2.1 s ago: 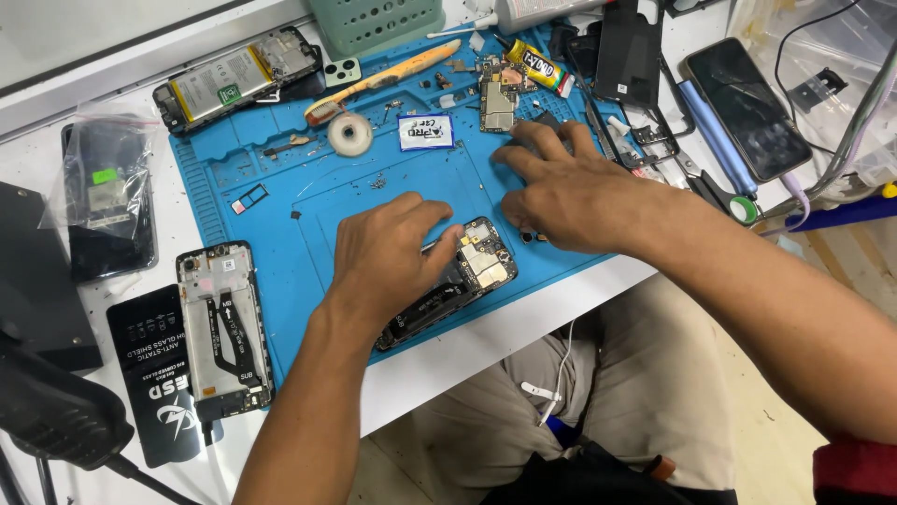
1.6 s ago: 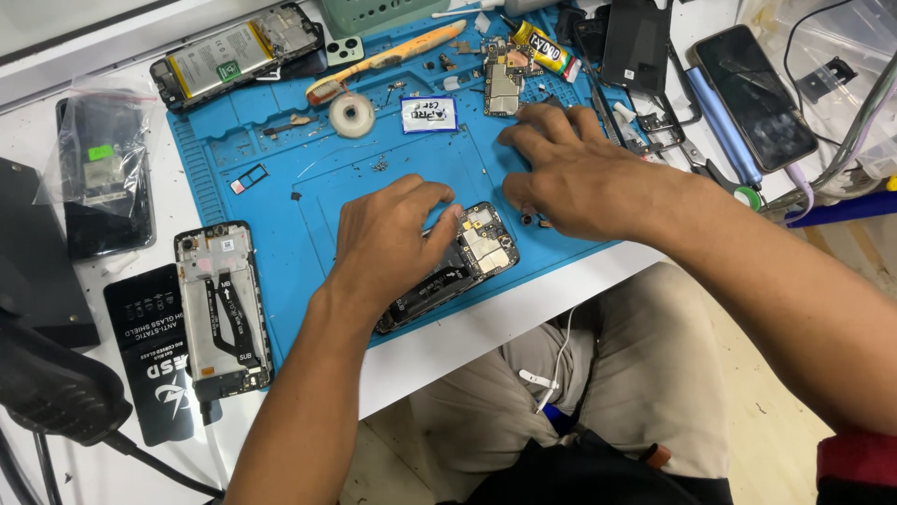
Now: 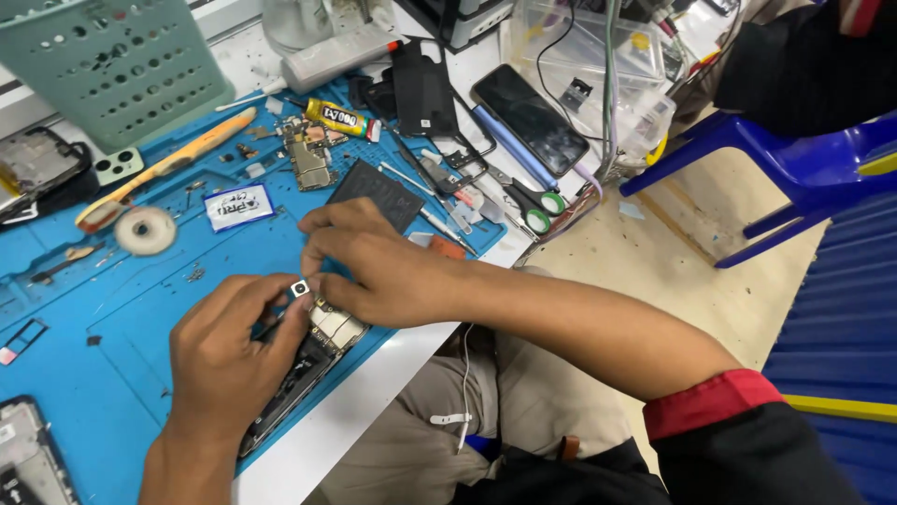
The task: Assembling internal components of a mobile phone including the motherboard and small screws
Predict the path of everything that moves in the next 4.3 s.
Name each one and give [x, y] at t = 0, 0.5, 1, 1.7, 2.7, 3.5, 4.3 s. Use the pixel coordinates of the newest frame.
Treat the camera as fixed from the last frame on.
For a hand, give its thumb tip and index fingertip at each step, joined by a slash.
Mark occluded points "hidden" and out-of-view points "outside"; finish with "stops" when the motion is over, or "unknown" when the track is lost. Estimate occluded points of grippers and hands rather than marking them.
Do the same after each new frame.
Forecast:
opened phone with black battery: [299, 369] [302, 365] [301, 363] [300, 341] [273, 356] [287, 329] [294, 354]
phone motherboard with metal shields: [334, 323] [336, 320] [335, 313] [331, 314] [301, 306] [270, 264] [287, 286]
small square camera module: [300, 288] [304, 284] [350, 280] [411, 308] [346, 306] [266, 248] [277, 271]
left hand: [306, 295]/[299, 282] [308, 294]/[302, 275] [268, 311]/[278, 293] [327, 377]/[283, 309] [272, 314]/[262, 315] [262, 271]/[281, 260] [282, 296]/[332, 291]
right hand: [318, 285]/[310, 282] [313, 290]/[325, 282] [366, 281]/[364, 275] [421, 315]/[415, 315] [362, 315]/[354, 311] [278, 257]/[281, 247] [287, 277]/[287, 268]

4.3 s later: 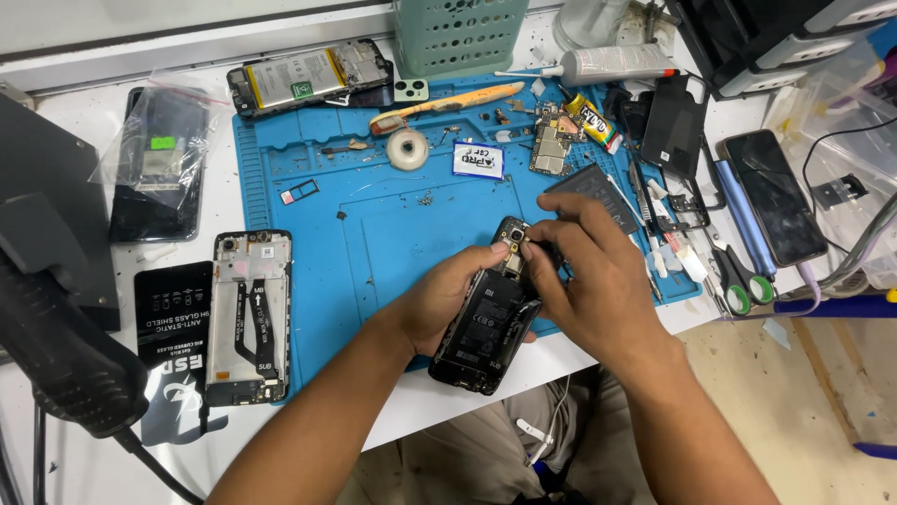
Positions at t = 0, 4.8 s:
phone motherboard with metal shields: [513, 250] [529, 269]
left hand: [509, 257]/[544, 272] [493, 228]/[563, 285]

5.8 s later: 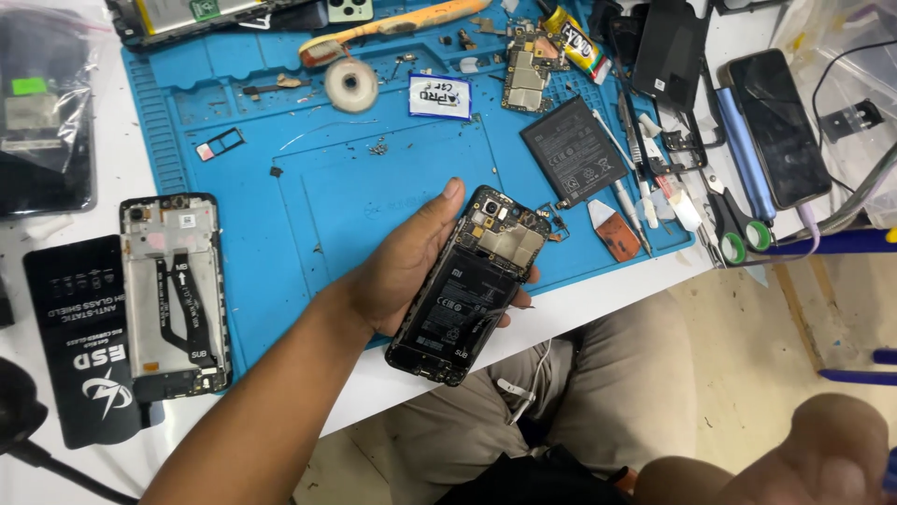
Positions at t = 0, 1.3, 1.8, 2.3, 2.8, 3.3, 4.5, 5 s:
opened phone with black battery: [468, 286] [453, 294] [453, 295] [453, 298] [454, 298] [426, 253] [426, 264] [423, 265]
phone motherboard with metal shields: [503, 231] [479, 229] [480, 229] [479, 232] [486, 234] [449, 185] [450, 202] [445, 203]
small square camera module: [491, 208] [488, 212] [491, 212] [491, 212] [500, 218] [528, 177] hidden hidden
left hand: [456, 183]/[539, 248] [458, 184]/[524, 256] [456, 183]/[526, 257] [471, 197]/[526, 247] [468, 187]/[530, 259] [392, 140]/[488, 193] [465, 252]/[483, 221] [469, 276]/[474, 234]
right hand: [709, 477]/[773, 421] [502, 226]/[508, 210] [502, 231]/[508, 210] [498, 222]/[511, 210] [513, 221]/[517, 219] [560, 178]/[548, 187] [482, 213]/[458, 155] [473, 203]/[456, 162]

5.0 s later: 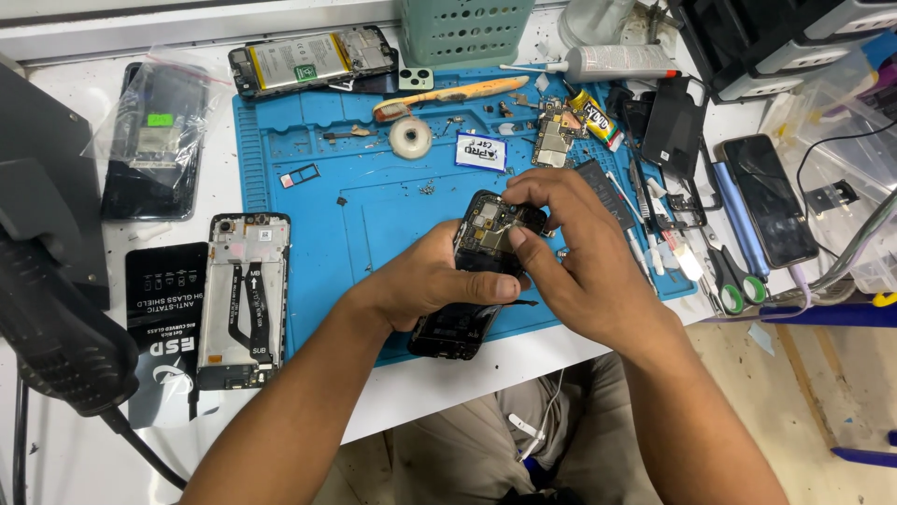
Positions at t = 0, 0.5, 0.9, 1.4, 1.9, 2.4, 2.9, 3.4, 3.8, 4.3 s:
opened phone with black battery: [474, 276] [475, 280] [477, 279] [483, 275] [476, 245] [501, 264] [516, 279] stops
phone motherboard with metal shields: [496, 227] [495, 232] [499, 233] [508, 252] [516, 230] [534, 270] [546, 288] stops
left hand: [514, 284]/[514, 256] [520, 292]/[512, 265] [485, 238]/[518, 242] [489, 222]/[514, 264] [474, 229]/[520, 201] [514, 337]/[498, 201] [511, 353]/[503, 217] stops
right hand: [520, 228]/[507, 196] [518, 228]/[511, 205] [513, 229]/[518, 225] [526, 271]/[535, 256] [558, 306]/[590, 200] [533, 332]/[549, 259] [542, 348]/[567, 269] [547, 349]/[580, 281] [543, 342]/[573, 278] [538, 350]/[562, 271]

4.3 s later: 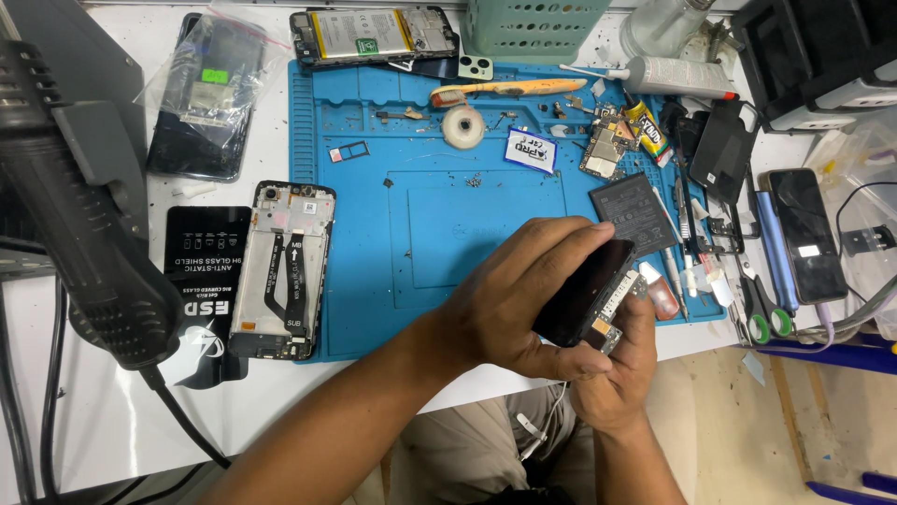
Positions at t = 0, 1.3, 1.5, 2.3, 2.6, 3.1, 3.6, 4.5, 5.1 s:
phone motherboard with metal shields: [615, 307] [612, 318] [611, 319] [611, 325] [606, 317] [605, 318] [609, 318] [611, 319] [602, 296]
left hand: [597, 372]/[600, 234] [599, 395]/[606, 238] [600, 398]/[605, 238] [602, 402]/[607, 243] [596, 390]/[603, 239] [594, 393]/[602, 240] [596, 393]/[604, 241] [587, 380]/[606, 243] [576, 352]/[597, 222]
right hand: [589, 362]/[617, 285] [603, 377]/[636, 271] [603, 378]/[636, 272] [605, 382]/[636, 278] [599, 375]/[634, 273] [598, 375]/[634, 272] [599, 376]/[634, 273] [597, 371]/[637, 272] [600, 355]/[624, 252]

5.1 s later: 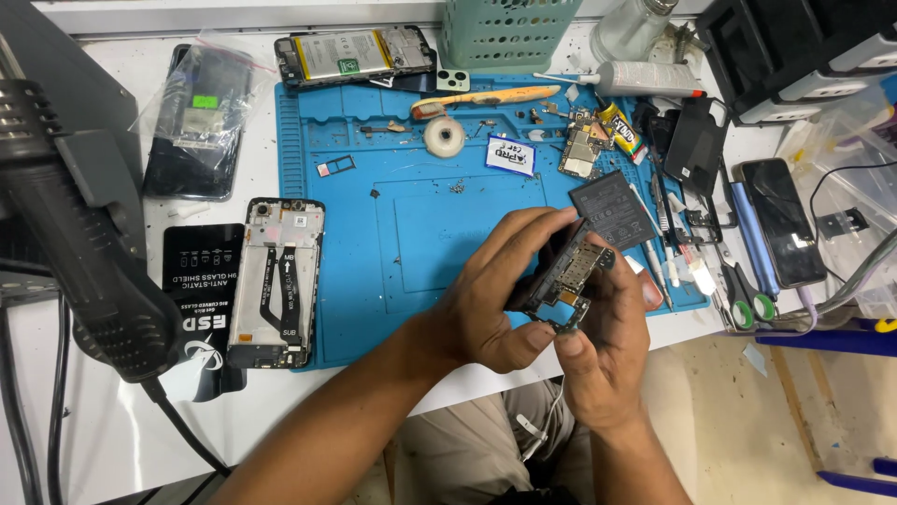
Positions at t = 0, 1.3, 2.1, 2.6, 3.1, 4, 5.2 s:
opened phone with black battery: [547, 271] [539, 278] [548, 297] [544, 302] [548, 308] [548, 296] [563, 305]
phone motherboard with metal shields: [575, 283] [555, 234] [569, 244] [568, 252] [577, 258] [558, 247] [576, 252]
left hand: [545, 333]/[562, 213] [518, 231]/[583, 215] [529, 244]/[591, 257] [540, 269]/[579, 252] [533, 269]/[576, 261] [564, 257]/[608, 259] [563, 260]/[572, 271]
right hand: [573, 338]/[594, 242] [589, 233]/[582, 216] [604, 244]/[598, 256] [615, 244]/[613, 263] [639, 251]/[624, 264] [706, 115]/[710, 60] [614, 272]/[614, 243]

